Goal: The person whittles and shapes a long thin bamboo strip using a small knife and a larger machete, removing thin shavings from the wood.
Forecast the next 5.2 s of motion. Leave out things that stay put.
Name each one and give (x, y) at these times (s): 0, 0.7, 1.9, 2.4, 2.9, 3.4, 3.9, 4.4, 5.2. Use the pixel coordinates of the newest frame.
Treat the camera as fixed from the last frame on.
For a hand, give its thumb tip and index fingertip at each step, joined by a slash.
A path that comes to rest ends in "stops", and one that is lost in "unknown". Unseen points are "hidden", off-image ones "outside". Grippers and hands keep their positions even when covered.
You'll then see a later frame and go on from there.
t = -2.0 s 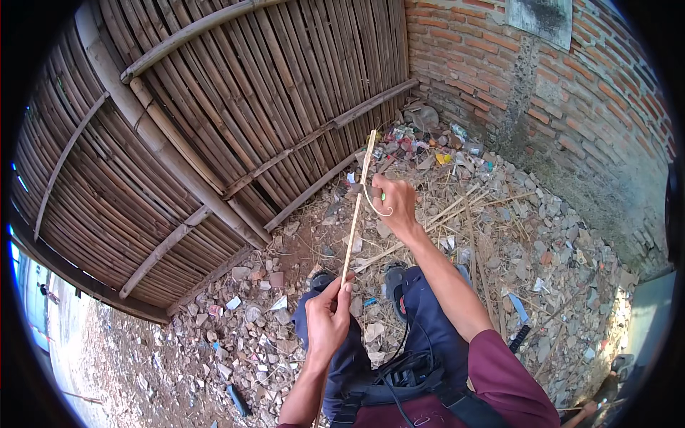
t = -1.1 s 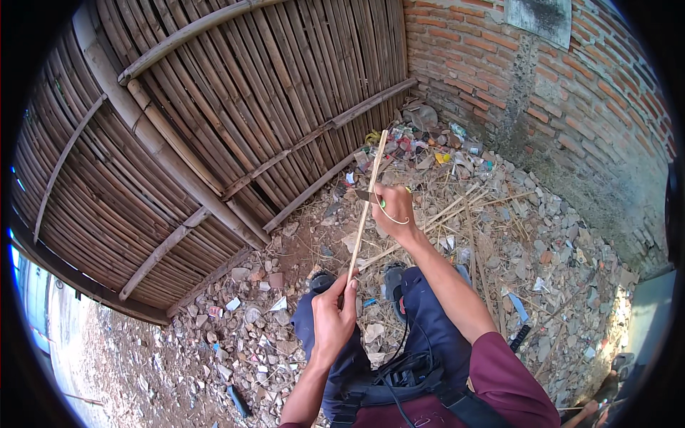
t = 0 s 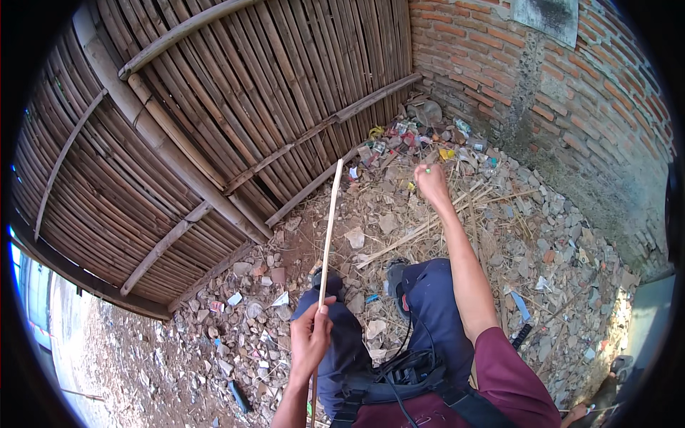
long thin bamboo strip: (325, 262) (343, 253) (354, 225) (345, 201) (345, 192) (342, 188) (343, 185) (338, 196) (339, 198)
small knife with green handle: (429, 164) (389, 171) (427, 158) (352, 247) (344, 268) (341, 276) (346, 265) (345, 271) (341, 269)
left hand: (324, 308)/(335, 302) (336, 289)/(350, 287) (327, 320)/(338, 329) (333, 294)/(331, 294) (332, 288)/(335, 289) (332, 284)/(332, 286) (333, 288)/(332, 291) (330, 296)/(327, 298) unknown
right hand: (422, 165)/(416, 175) (362, 184)/(353, 185) (408, 157)/(428, 142) (359, 257)/(355, 244) (356, 276)/(348, 268) (356, 281)/(345, 277) stops

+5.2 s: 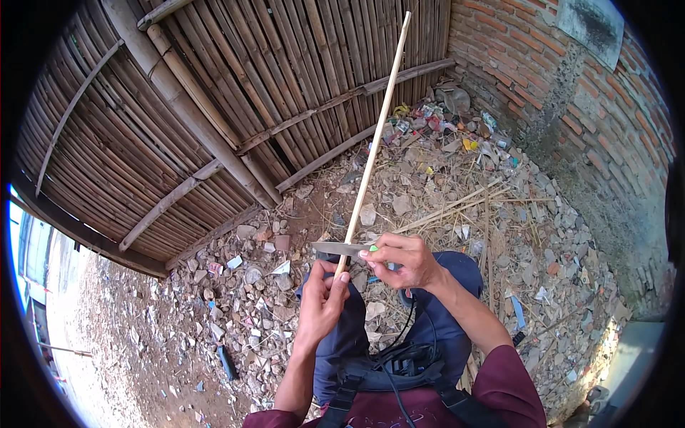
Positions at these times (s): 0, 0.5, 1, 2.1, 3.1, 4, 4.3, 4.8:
long thin bamboo strip: (366, 172) (366, 174) (370, 183) (384, 162) (416, 183) (427, 192) (431, 203) (392, 202)
small knife with green handle: (359, 249) (362, 243) (403, 200) (371, 247) (418, 201) (427, 197) (441, 194) (485, 172)
right hand: (376, 261)/(365, 256) (379, 254)/(368, 250) (396, 226)/(390, 220) (379, 245)/(377, 236) (421, 196)/(421, 193) (425, 193)/(426, 186) (436, 187)/(434, 182) (462, 185)/(457, 188)

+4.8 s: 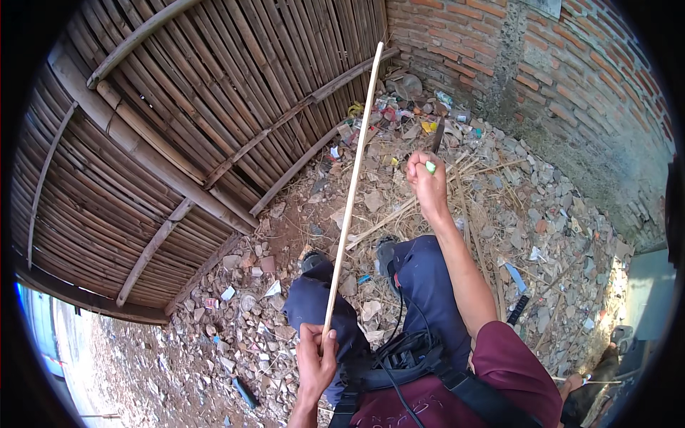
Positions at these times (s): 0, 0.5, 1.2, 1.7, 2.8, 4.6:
long thin bamboo strip: (350, 203) (367, 201) (369, 182) (389, 173) (389, 171) (369, 219)
small knife with green handle: (435, 151) (400, 167) (407, 207) (374, 251) (376, 259) (398, 115)
left hand: (331, 331)/(324, 334) (342, 322)/(331, 319) (345, 299)/(348, 289) (367, 284)/(367, 269) (369, 293)/(375, 282) (338, 346)/(343, 344)
right hand: (415, 169)/(409, 174) (380, 175)/(360, 184) (393, 203)/(378, 194) (373, 237)/(375, 232) (377, 246)/(379, 240) (400, 115)/(401, 119)

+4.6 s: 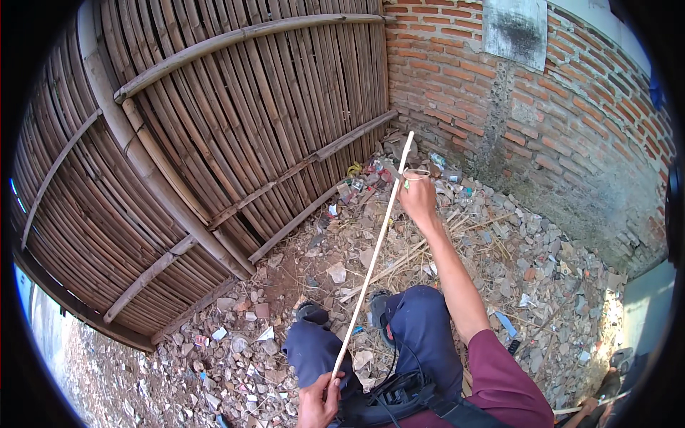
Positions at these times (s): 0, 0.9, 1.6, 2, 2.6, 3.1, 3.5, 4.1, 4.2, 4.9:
long thin bamboo strip: (371, 267) (348, 261) (375, 259) (373, 265) (371, 240) (372, 241) (373, 241) (376, 240) (376, 243) (360, 244)
small knife with green handle: (400, 178) (432, 204) (411, 219) (406, 229) (380, 280) (364, 301) (362, 300) (382, 249) (388, 235) (361, 282)
left hand: (338, 379)/(342, 378) (317, 378)/(324, 377) (334, 361)/(318, 333) (361, 337)/(368, 328) (351, 328)/(363, 323) (357, 315)/(364, 314) (358, 313)/(363, 316) (354, 330)/(360, 330) (353, 334)/(359, 335) (345, 329)/(354, 330)
right hand: (402, 178)/(402, 182) (430, 209)/(418, 210) (391, 223)/(376, 234) (382, 234)/(367, 246) (378, 276)/(371, 272) (364, 294)/(369, 289) (356, 292)/(368, 285) (385, 243)/(386, 241) (389, 229)/(390, 226) (368, 273)/(366, 271)

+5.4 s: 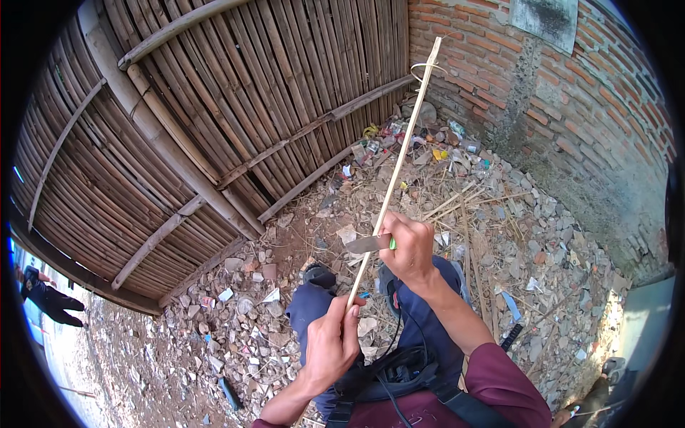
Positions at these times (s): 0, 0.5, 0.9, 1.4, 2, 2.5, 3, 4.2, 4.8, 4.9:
long thin bamboo strip: (386, 201) (393, 214) (390, 223) (388, 233) (391, 242) (363, 251) (371, 248) (371, 205) (365, 191) (365, 190)
small knife with green handle: (380, 243) (413, 191) (423, 166) (419, 170) (426, 152) (406, 156) (407, 166) (386, 233) (361, 253) (363, 249)
left hand: (352, 307)/(358, 303) (352, 328)/(356, 326) (347, 334)/(351, 332) (346, 337)/(350, 336) (351, 345)/(348, 344) (334, 342)/(335, 344) (335, 350)/(334, 350) (334, 303)/(344, 303) (336, 297)/(344, 312) (337, 299)/(344, 314)
right hand: (382, 231)/(383, 227) (409, 182)/(406, 181) (423, 160)/(420, 164) (420, 162)/(417, 161) (426, 145)/(427, 149) (396, 171)/(390, 174) (405, 153)/(407, 158) (390, 226)/(388, 224) (364, 239)/(366, 238) (366, 236)/(368, 234)

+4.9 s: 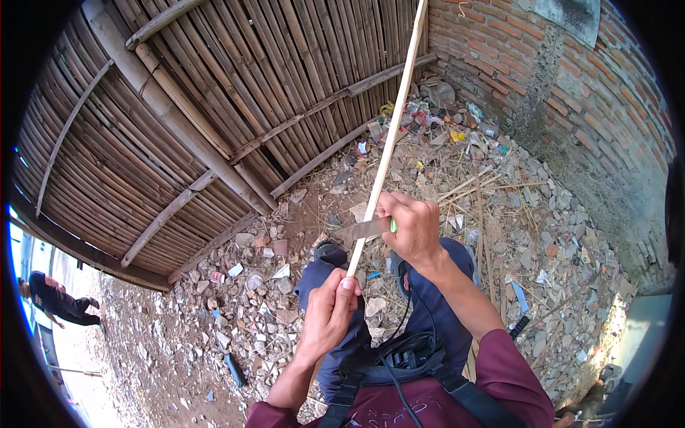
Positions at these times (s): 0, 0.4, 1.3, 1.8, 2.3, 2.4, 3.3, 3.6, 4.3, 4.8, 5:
long thin bamboo strip: (383, 166) (395, 192) (383, 180) (378, 175) (389, 210) (387, 223) (380, 207) (382, 194) (386, 195) (394, 198) (387, 197)
small knife with green handle: (378, 227) (426, 146) (374, 238) (374, 225) (427, 128) (451, 126) (424, 179) (420, 190) (378, 255) (404, 227) (381, 257)
left hand: (348, 278)/(355, 294) (351, 297)/(354, 311) (353, 287)/(355, 298) (349, 291)/(351, 301) (348, 318)/(349, 326) (347, 323)/(348, 332) (344, 300)/(345, 295) (351, 270)/(360, 267) (355, 275)/(370, 283) (351, 287)/(364, 300) (351, 285)/(364, 300)
right hand: (382, 213)/(384, 211) (425, 147)/(424, 147) (375, 220)/(378, 212) (376, 205)/(381, 202) (428, 130)/(427, 135) (446, 122)/(439, 126) (386, 187)/(375, 190) (378, 204)/(374, 185) (390, 269)/(388, 255) (406, 251)/(404, 237) (399, 271)/(389, 260)

